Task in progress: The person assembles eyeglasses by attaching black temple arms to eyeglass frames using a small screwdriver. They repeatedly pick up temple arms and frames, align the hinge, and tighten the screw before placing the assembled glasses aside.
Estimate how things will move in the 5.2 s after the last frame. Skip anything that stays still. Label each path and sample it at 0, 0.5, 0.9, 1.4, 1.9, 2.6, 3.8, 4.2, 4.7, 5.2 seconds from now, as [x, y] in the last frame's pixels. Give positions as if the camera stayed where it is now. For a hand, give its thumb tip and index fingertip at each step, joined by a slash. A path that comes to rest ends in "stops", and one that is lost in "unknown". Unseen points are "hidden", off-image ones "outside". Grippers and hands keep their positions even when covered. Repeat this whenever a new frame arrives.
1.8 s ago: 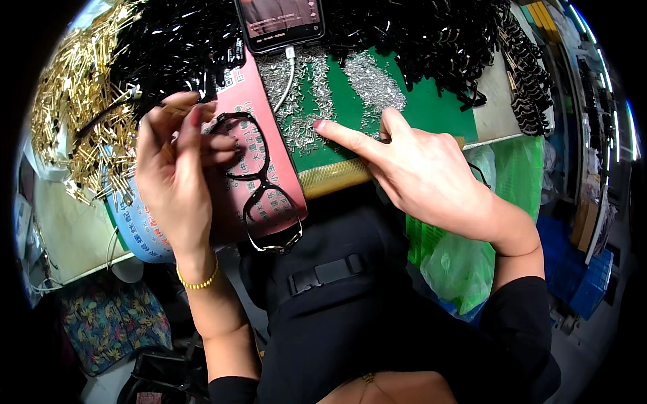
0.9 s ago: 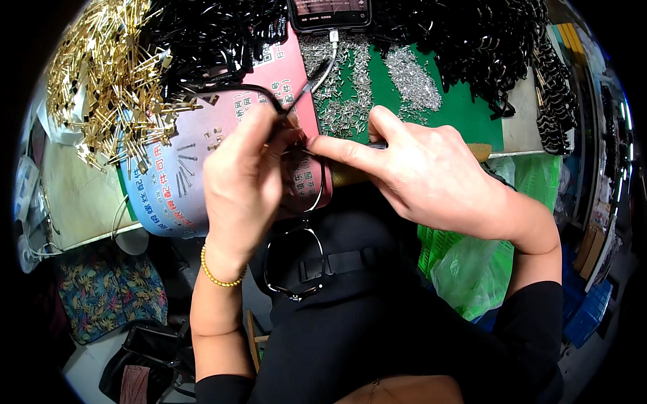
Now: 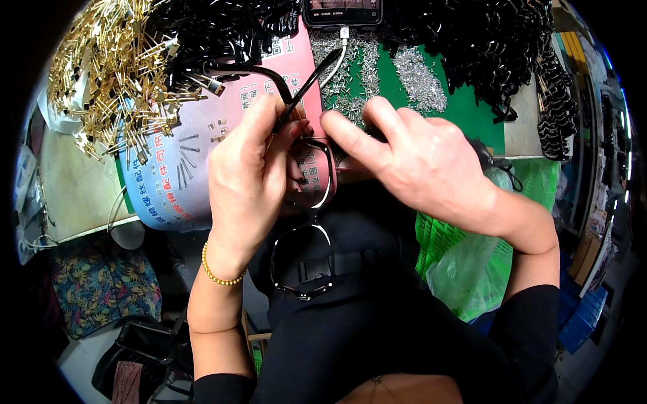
black eyeglasses: [311, 216] [300, 154] [286, 129] [278, 131] [272, 94] [272, 92] [278, 94] [277, 94] [248, 152] [52, 240]
corded electric screwdriver: [477, 155] hidden hidden hidden hidden [487, 164] [469, 149] [455, 145] [468, 122] [430, 15]
left hand: [288, 129]/[288, 122] [262, 75]/[266, 59] [130, 139]/[153, 93] [214, 210]/[211, 204] [280, 186]/[269, 179] [278, 179]/[287, 177] [268, 181]/[285, 167] [278, 179]/[278, 180] [243, 224]/[233, 191] [90, 174]/[91, 176]
right hand: [364, 147]/[332, 122] [393, 141]/[368, 114] [410, 160]/[377, 129] [416, 159]/[374, 123] [374, 182]/[311, 159] [370, 181]/[320, 162] [365, 181]/[317, 157] [343, 178]/[319, 154] [457, 127]/[462, 114] [440, 29]/[445, 16]

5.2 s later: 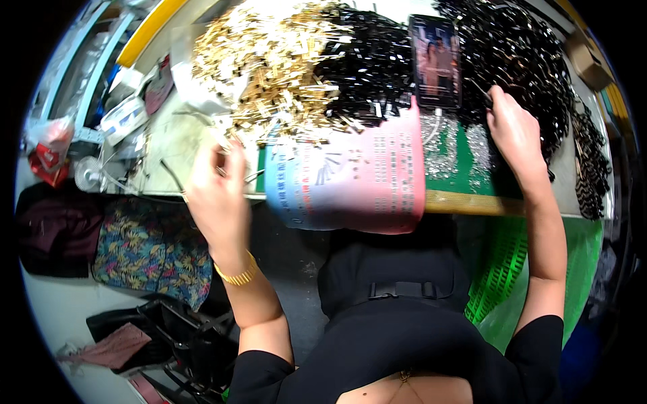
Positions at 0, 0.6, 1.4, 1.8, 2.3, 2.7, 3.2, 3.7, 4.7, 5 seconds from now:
corded electric screwdriver: [485, 98] [493, 102] [528, 193] [526, 203] [478, 231] [472, 219] [476, 223] [488, 227] hidden hidden
gold metal temple piece: hidden hidden hidden hidden [425, 199] [426, 191] [420, 187] [425, 216] [444, 185] [434, 187]
black curved temple tip: hidden hidden [518, 167] [505, 181] [475, 193] [445, 205] [446, 206] [451, 218] [457, 143] [444, 147]
left hand: [242, 149]/[236, 153] [235, 127]/[228, 132] [290, 105]/[283, 110] [311, 124]/[307, 111] [398, 170]/[401, 178] [405, 169]/[403, 175] [410, 176]/[408, 176] [430, 220]/[432, 212] [448, 190]/[447, 178] [439, 193]/[441, 185]
right hand: [492, 109]/[495, 97] [507, 117]/[507, 108] [516, 175]/[515, 177] [506, 199]/[502, 176] [455, 231]/[445, 205] [449, 217]/[439, 190] [454, 218]/[443, 190] [465, 227]/[465, 216] [495, 208]/[481, 186] [491, 208]/[476, 182]

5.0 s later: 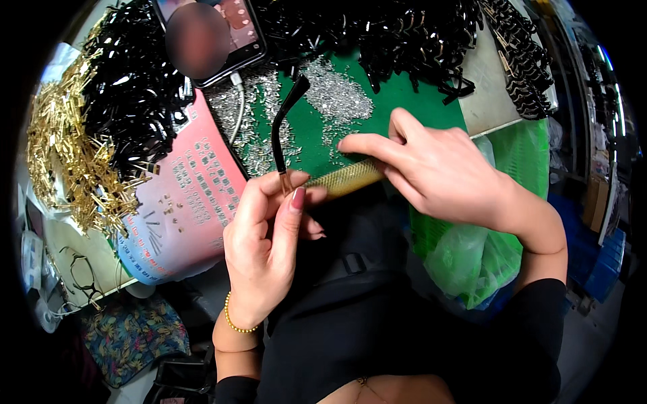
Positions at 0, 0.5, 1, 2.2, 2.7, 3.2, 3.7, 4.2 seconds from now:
corded electric screwdriver: hidden [387, 210] [331, 191] [356, 190] [376, 212] [371, 225] hidden hidden
gold metal temple piece: [286, 185] [289, 180] [189, 210] [148, 270] [266, 277] [289, 289] [283, 245] [262, 255]
black curved temple tip: [281, 116] [302, 119] [169, 176] hidden [307, 323] [316, 314] [314, 292] [294, 306]
gold metal temple piece: hidden hidden hidden hidden [296, 223] [313, 235] [296, 189] [274, 196]
black curved temple tip: hidden hidden hidden [306, 191] [323, 217] [339, 229] [276, 131] [262, 141]
left hand: [295, 191]/[298, 173] [294, 194]/[288, 169] [214, 218]/[193, 187] [129, 207]/[119, 182] [294, 231]/[291, 220] [289, 247]/[296, 228] [303, 197]/[302, 174] [277, 202]/[282, 187]
right hand: [389, 172]/[353, 145] [345, 208]/[314, 169] [305, 204]/[296, 166] [320, 216]/[291, 184] [337, 232]/[313, 210] [349, 242]/[347, 205] [391, 173]/[356, 150] [387, 169]/[352, 147]

